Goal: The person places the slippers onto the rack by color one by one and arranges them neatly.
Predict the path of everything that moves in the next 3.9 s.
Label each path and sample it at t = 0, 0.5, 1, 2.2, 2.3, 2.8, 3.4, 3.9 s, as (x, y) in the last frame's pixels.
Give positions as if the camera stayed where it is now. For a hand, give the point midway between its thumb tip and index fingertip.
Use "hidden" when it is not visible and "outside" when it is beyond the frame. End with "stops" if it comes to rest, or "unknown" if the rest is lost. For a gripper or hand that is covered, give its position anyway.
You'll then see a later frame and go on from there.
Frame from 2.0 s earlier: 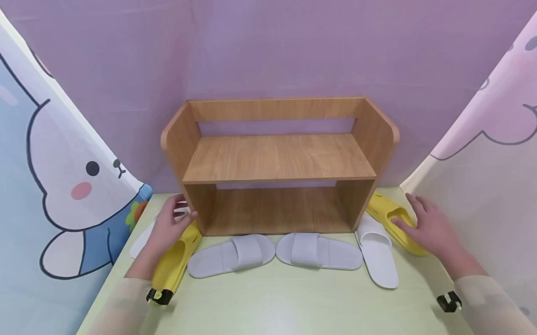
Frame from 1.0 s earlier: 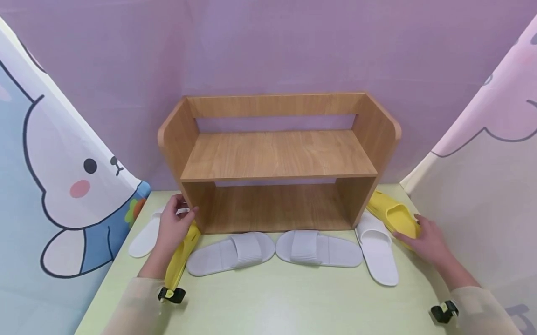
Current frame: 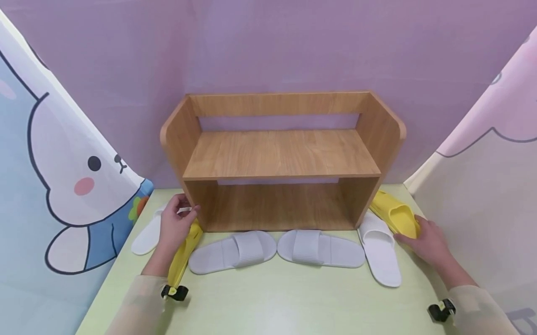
yellow slipper: (395, 214) (396, 211) (405, 197) (427, 162) (428, 160) (431, 150) (440, 138) (440, 134)
right hand: (407, 226) (408, 223) (414, 211) (434, 179) (434, 177) (440, 170) (448, 161) (448, 160)

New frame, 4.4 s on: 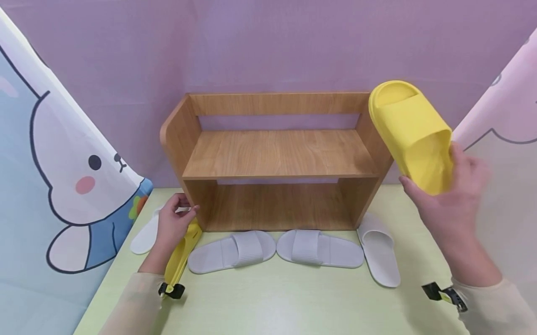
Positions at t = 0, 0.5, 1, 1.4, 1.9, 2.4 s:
yellow slipper: (413, 137) (382, 137) (361, 139) (350, 142) (341, 145) (341, 148)
right hand: (423, 164) (397, 161) (376, 160) (365, 159) (356, 159) (354, 159)

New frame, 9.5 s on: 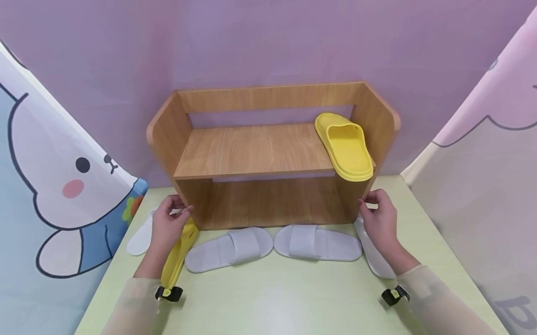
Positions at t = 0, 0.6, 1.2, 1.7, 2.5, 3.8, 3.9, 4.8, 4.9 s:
yellow slipper: (178, 254) (178, 254) (178, 254) (178, 254) (173, 253) (172, 247) (171, 246) (156, 223) (154, 220)
left hand: (187, 203) (183, 214) (175, 231) (172, 242) (167, 256) (161, 255) (159, 256) (141, 242) (140, 239)

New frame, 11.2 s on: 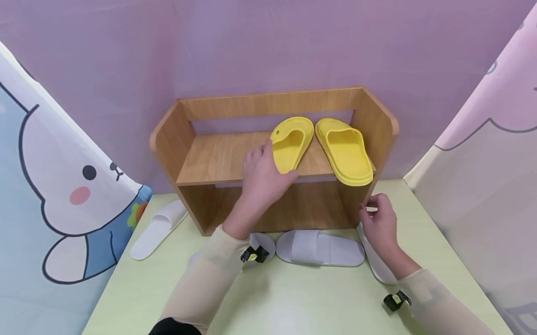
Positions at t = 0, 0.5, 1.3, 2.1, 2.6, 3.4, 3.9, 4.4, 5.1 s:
yellow slipper: (290, 143) (293, 144) (297, 151) (302, 152) (307, 152) stops
left hand: (282, 157) (285, 155) (297, 167) (306, 169) (309, 168) (311, 168) (309, 168) (291, 187) (262, 222)

